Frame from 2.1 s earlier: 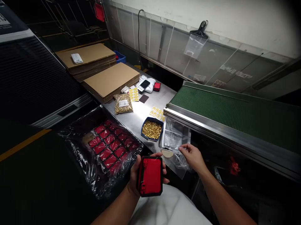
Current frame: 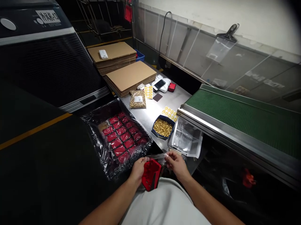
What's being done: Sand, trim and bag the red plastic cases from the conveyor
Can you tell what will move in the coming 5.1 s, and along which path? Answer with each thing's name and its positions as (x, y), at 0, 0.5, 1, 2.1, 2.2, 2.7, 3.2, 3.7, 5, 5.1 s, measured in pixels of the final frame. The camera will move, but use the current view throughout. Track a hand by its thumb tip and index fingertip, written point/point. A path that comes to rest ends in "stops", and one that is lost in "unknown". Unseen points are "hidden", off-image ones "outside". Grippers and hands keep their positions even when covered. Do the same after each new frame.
red and black plastic case: (151, 175) (152, 175) (152, 175) (155, 177) (154, 178) (154, 180) (153, 171) (159, 161) (164, 146) (164, 145)
clear plastic bag: (157, 159) (158, 162) (156, 167) (157, 170) (157, 171) (156, 174) (154, 169) (158, 160) (161, 146) (161, 145)
left hand: (148, 156)/(150, 160) (151, 157)/(154, 162) (149, 159)/(149, 163) (151, 159)/(151, 162) (150, 160)/(150, 165) (148, 163)/(148, 167) (145, 158)/(146, 164) (152, 151)/(150, 156) (155, 149)/(153, 149) (153, 149)/(153, 149)
right hand: (165, 156)/(166, 159) (168, 158)/(167, 160) (165, 172)/(165, 176) (168, 161)/(169, 165) (167, 166)/(169, 170) (163, 181)/(159, 180) (155, 185)/(159, 180) (166, 159)/(164, 168) (174, 149)/(168, 147) (174, 149)/(169, 147)

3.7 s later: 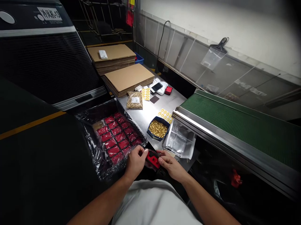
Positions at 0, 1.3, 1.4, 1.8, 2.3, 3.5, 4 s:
red and black plastic case: (153, 160) (158, 145) (158, 144) (158, 146) (157, 146) (159, 142) (146, 150)
clear plastic bag: (151, 159) (155, 145) (155, 145) (155, 146) (155, 145) (157, 144) (146, 155)
left hand: (146, 150)/(144, 155) (149, 148)/(147, 148) (147, 148)/(147, 148) (147, 144)/(147, 151) (150, 149)/(150, 145) (155, 155)/(152, 155) (136, 143)/(148, 151)
right hand: (159, 158)/(157, 167) (167, 149)/(162, 146) (167, 148)/(162, 146) (163, 152)/(160, 150) (161, 154)/(158, 156) (162, 147)/(158, 147) (151, 156)/(146, 152)

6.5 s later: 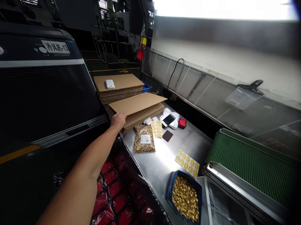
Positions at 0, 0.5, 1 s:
brown cardboard sheet: (138, 103) (7, 165) outside
left hand: (128, 117)/(126, 116) (32, 134)/(34, 141) outside

